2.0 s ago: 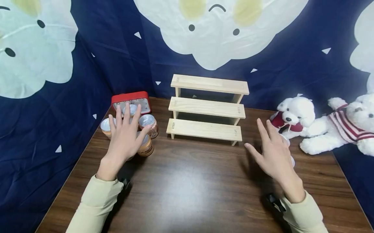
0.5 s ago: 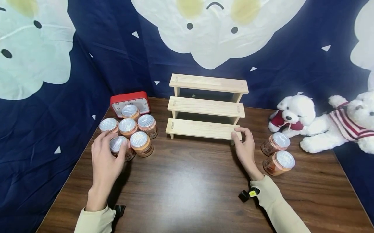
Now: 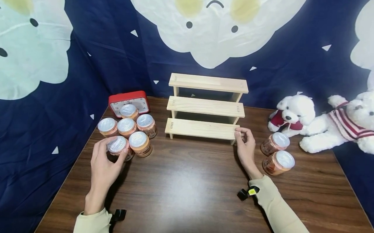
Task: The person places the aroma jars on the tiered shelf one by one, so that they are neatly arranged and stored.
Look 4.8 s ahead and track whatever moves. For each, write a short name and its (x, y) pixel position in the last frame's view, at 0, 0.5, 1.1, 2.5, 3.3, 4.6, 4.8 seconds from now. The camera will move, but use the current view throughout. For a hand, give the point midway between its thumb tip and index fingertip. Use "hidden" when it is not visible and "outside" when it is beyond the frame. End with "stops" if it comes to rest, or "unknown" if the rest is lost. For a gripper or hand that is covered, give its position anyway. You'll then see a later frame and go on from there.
pink-orange aroma jar with silver lid: (120, 148) (120, 148) (119, 149) (134, 131) (170, 120) (181, 87) (180, 80)
left hand: (114, 144) (116, 147) (115, 148) (131, 126) (169, 115) (177, 82) (176, 76)

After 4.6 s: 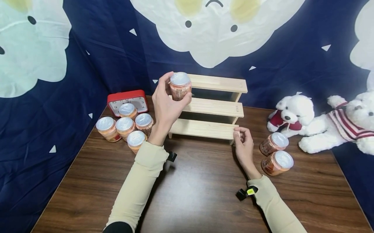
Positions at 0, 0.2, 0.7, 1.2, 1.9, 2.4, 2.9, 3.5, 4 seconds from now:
pink-orange aroma jar with silver lid: (180, 86) (179, 80) (177, 73) (178, 73) (180, 70) stops
left hand: (176, 82) (175, 75) (172, 69) (174, 68) (176, 66) (174, 68) (175, 67) (175, 70) (180, 81)

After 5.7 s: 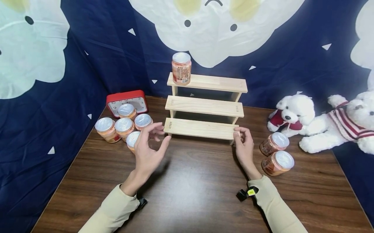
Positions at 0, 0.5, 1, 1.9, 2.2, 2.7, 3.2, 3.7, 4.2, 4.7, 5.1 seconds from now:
orange aroma jar with silver lid: (133, 141) (133, 141) (133, 141) (138, 143) (138, 143) (138, 143) (138, 144) (138, 144) (139, 145) (148, 143) (159, 139)
left hand: (160, 130) (145, 135) (130, 136) (133, 143) (133, 144) (134, 144) (134, 144) (134, 144) (135, 144) (144, 143) (155, 140)

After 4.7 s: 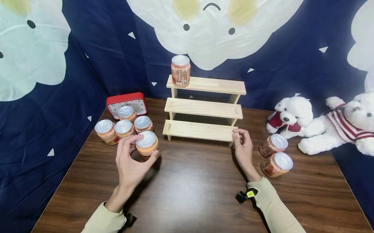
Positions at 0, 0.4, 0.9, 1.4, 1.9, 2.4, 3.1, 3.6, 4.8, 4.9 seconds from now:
orange aroma jar with silver lid: (147, 144) (158, 140) (172, 132) (182, 120) (192, 107) (196, 95) (203, 83) (207, 78) (209, 73) (209, 73)
left hand: (143, 145) (154, 141) (170, 133) (180, 119) (189, 105) (194, 92) (200, 80) (204, 75) (206, 68) (206, 67)

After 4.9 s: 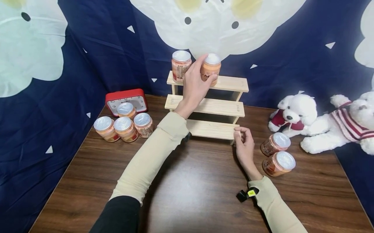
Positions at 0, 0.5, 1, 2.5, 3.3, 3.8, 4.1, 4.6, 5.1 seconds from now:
left hand: (208, 63) (206, 63) (205, 67) (180, 110) (146, 105) (138, 106) (139, 110) (140, 115) (141, 119)

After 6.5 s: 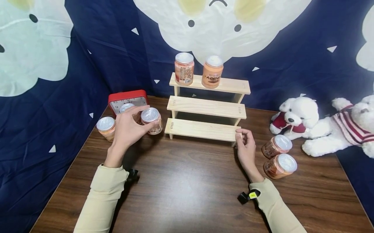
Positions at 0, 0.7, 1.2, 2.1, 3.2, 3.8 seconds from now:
pink-orange aroma jar with silver lid: (152, 121) (171, 120) (197, 119) (235, 104) (240, 82) (242, 78)
left hand: (148, 115) (169, 112) (197, 111) (237, 95) (243, 76) (243, 74)

